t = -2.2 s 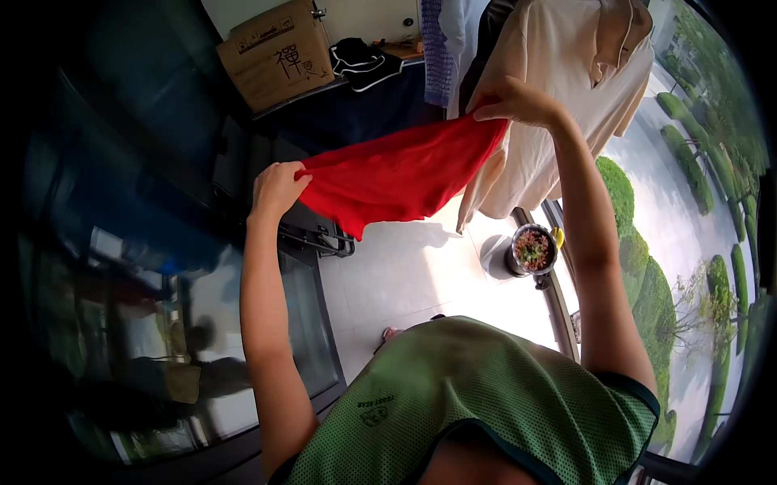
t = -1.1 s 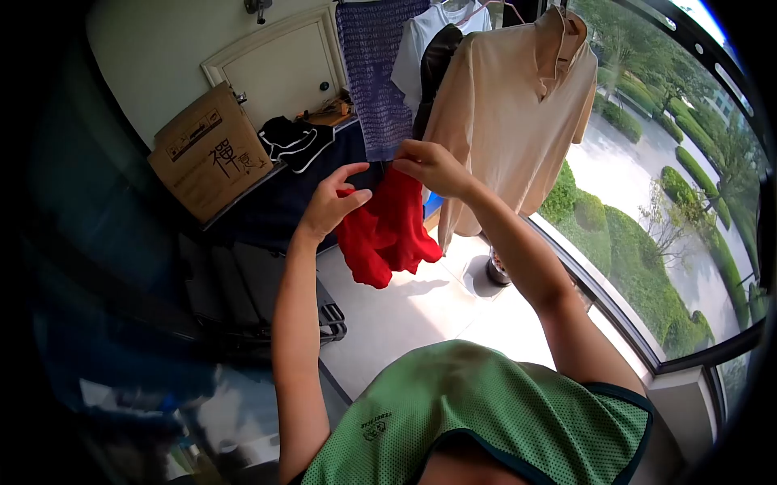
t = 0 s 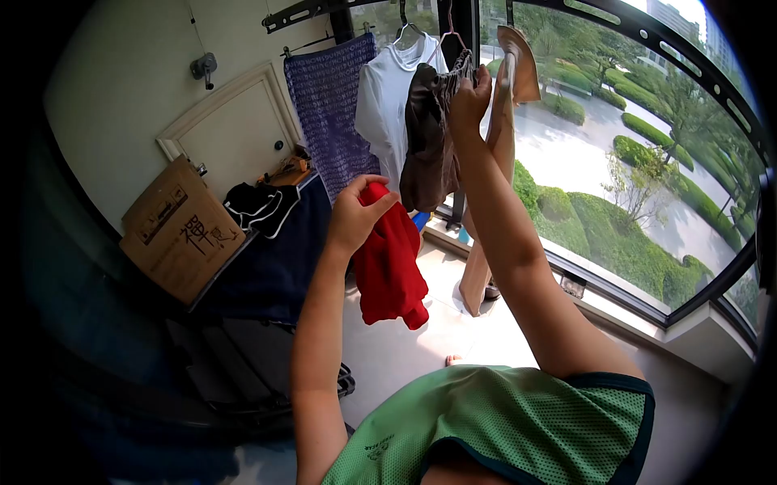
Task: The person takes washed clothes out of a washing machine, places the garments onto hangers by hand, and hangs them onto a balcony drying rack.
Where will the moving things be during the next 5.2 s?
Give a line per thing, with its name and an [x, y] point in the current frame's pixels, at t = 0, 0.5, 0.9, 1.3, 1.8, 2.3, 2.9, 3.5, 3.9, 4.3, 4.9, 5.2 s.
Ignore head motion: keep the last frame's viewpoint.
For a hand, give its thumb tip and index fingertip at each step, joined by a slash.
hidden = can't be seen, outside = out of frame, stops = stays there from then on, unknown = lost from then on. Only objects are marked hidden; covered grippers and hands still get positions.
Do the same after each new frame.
red underwear: [388, 264] [388, 233] [385, 219] [387, 234] [358, 259] [450, 297] [526, 317] [486, 322] [468, 323] [427, 362] [487, 336] [493, 364]
dark gray shorts: [429, 139] [434, 146] [434, 137] [407, 122] [440, 237] [469, 311] [551, 297] [574, 304] [534, 315] [528, 333] [420, 414] [427, 424]
pink wire hanger: [455, 51] [442, 45] [443, 24] [444, 9] [429, 128] [440, 219] [505, 269] [474, 292] [449, 325] [378, 319] [484, 326] [502, 334]
left hand: [395, 194]/[384, 183] [397, 172]/[390, 173] [381, 168]/[381, 172] [371, 174]/[373, 178] [344, 189]/[354, 197] [451, 221]/[454, 235] [501, 256]/[512, 265] [444, 286]/[457, 282] [424, 286]/[431, 297] [390, 287]/[404, 290] [470, 293]/[471, 311] [503, 319]/[489, 341]
right hand: [467, 78]/[481, 66] [435, 30]/[447, 24] [443, 18]/[447, 24] [451, 12]/[457, 14] [413, 101]/[415, 99] [436, 212]/[426, 185] [579, 287]/[583, 285] [606, 262]/[607, 269] [550, 283]/[551, 286] [549, 289]/[534, 307] [505, 248]/[489, 251] [486, 278]/[475, 277]

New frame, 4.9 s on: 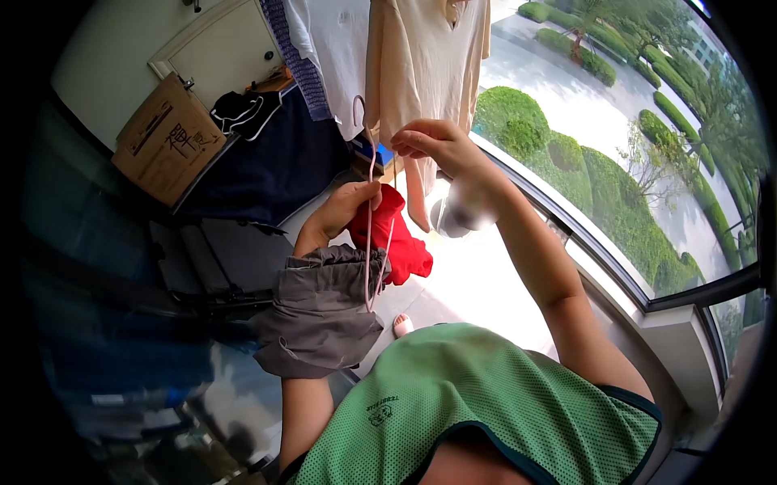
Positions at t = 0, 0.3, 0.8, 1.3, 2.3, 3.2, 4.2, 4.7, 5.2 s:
red underwear: [391, 236] [382, 266] [361, 247] [391, 256] [407, 248] [490, 247] [559, 237] [636, 289] [668, 376]
dark gray shorts: [321, 309] [316, 317] [306, 328] [301, 325] [309, 333] [392, 322] [499, 239] [551, 228] [625, 291]
pink wire hanger: [374, 218] [385, 230] [388, 151] [374, 131] [467, 171] [566, 196] [657, 224] [673, 283] [711, 355]
left hand: [376, 185]/[377, 205] [399, 216]/[383, 238] [352, 216]/[356, 214] [373, 216]/[377, 196] [391, 216]/[389, 206] [511, 208]/[509, 201] [619, 182]/[626, 177] [647, 231]/[654, 234] [700, 298]/[703, 301]
right hand: [402, 135]/[394, 139] [392, 170]/[391, 172] [461, 122]/[462, 143] [439, 108]/[431, 132] [486, 139]/[498, 148] [572, 157]/[570, 169] [574, 304]/[568, 307] [671, 372]/[677, 367] [699, 419]/[708, 414]

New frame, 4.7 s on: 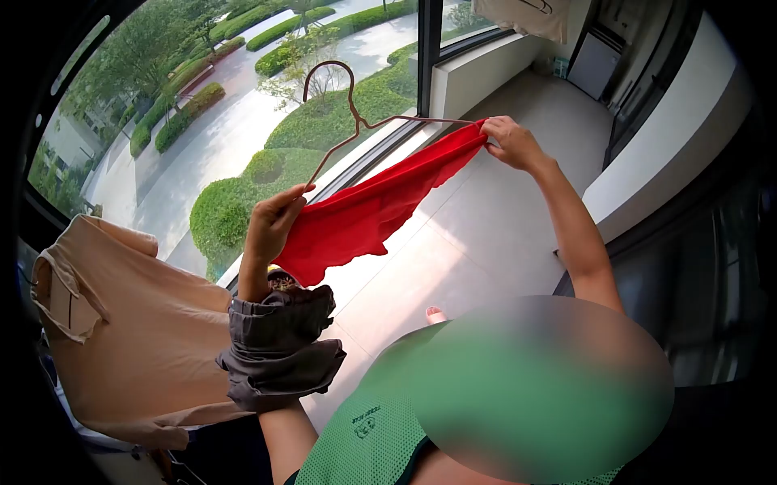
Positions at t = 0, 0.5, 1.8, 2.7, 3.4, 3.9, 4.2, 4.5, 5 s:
red underwear: [370, 212] [507, 157] [542, 105] [538, 156] [539, 73] [493, 21] [480, 22] [473, 33] [486, 29]
dark gray shorts: [279, 346] [357, 264] [382, 183] [402, 164] [407, 167] [409, 166] [404, 164] [401, 167] [408, 139]
pink wire hanger: [376, 152] [508, 82] [577, 49] [550, 99] [545, 10] outside outside outside hidden
left hand: [300, 200]/[307, 187] [403, 114]/[409, 107] [441, 85]/[446, 88] [474, 46]/[480, 52] [451, 38]/[459, 49] [449, 49]/[456, 61] [453, 52]/[458, 64] [459, 61]/[464, 72] [442, 113]/[440, 111]
right hand: [488, 143]/[484, 133] [561, 98]/[559, 81] [642, 117]/[638, 120] [603, 148]/[601, 151] [579, 67]/[577, 70] [531, 12]/[529, 16] [518, 13]/[519, 17] [511, 18]/[512, 26] [422, 116]/[420, 104]

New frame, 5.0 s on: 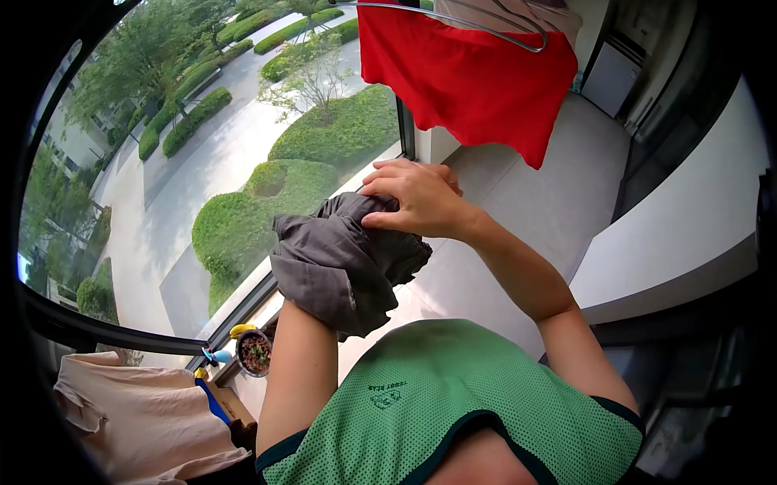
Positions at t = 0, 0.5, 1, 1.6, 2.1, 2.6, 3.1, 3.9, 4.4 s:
dark gray shorts: [346, 261] [380, 233] [461, 237] [443, 217] [472, 207] [455, 117] [390, 136] [271, 257] [269, 340]
silver metal hanger: [467, 19] [467, 19] [467, 19] [467, 19] [467, 19] outside [375, 15] [254, 163] [204, 278]
left hand: [390, 229]/[392, 218] [333, 154]/[370, 155] [434, 164]/[438, 176] [369, 178]/[339, 174] [387, 189]/[365, 184] [330, 149]/[321, 139] [295, 158]/[291, 146] [212, 289]/[192, 290] [213, 366]/[187, 344]
right hand: [371, 216]/[372, 192] [428, 160]/[427, 154] [459, 175]/[457, 168] [520, 193]/[532, 187] [552, 116]/[547, 113] [559, 9]/[532, 18] outside/[455, 9] [371, 79]/[368, 105] [253, 166]/[267, 184]

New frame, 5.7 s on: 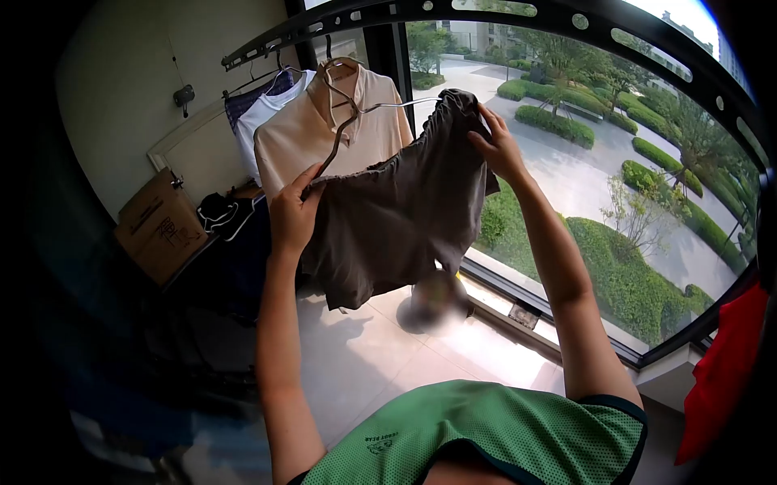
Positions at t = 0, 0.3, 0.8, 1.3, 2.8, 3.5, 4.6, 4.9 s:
dark gray shorts: [395, 216] [391, 153] [404, 158] [384, 174] hidden hidden hidden hidden
silver metal hanger: [376, 127] [379, 78] [395, 79] [380, 82] [380, 82] hidden hidden hidden
left hand: [321, 182]/[320, 164] [332, 122]/[329, 107] [353, 117]/[349, 99] [329, 153]/[290, 126] unknown
right hand: [471, 134]/[481, 103] [452, 97]/[469, 73] [462, 122]/[472, 102] [489, 192]/[502, 176] unknown

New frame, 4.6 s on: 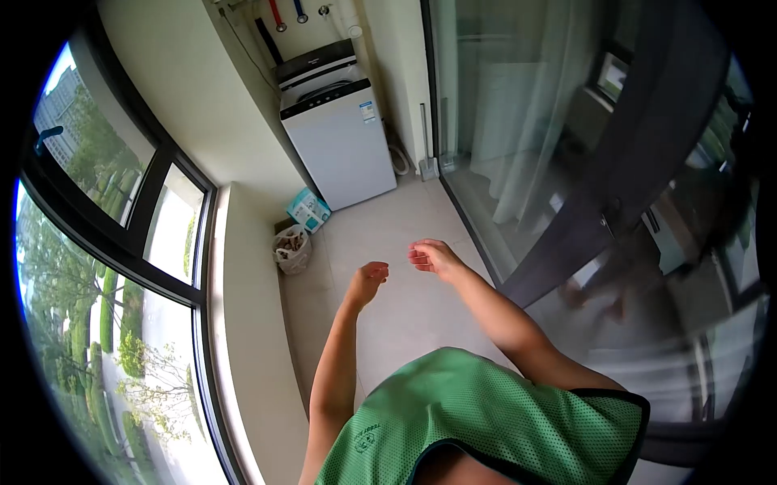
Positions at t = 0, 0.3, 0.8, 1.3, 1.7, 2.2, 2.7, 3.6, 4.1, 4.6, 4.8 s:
khaki drawstring shorts: hidden hidden hidden hidden [339, 128] [339, 128] [342, 125] [244, 106] [251, 224] [289, 385] [333, 450]
left hand: [385, 271]/[388, 269] [333, 181]/[335, 182] [307, 106]/[311, 111] [300, 94]/[300, 94] [298, 101]/[297, 100] [298, 102]/[298, 101] [298, 101]/[297, 101] [220, 93]/[221, 91] [234, 204]/[214, 211] [231, 391]/[235, 401] [297, 482]/outside
right hand: [415, 247]/[409, 250] [364, 164]/[360, 168] [348, 80]/[347, 86] [331, 99]/[332, 102] [343, 128]/[344, 127] [355, 132]/[355, 132] [338, 111]/[338, 112] [250, 95]/[241, 104] [203, 194]/[205, 203] [294, 339]/[292, 361] [313, 394]/[309, 413]

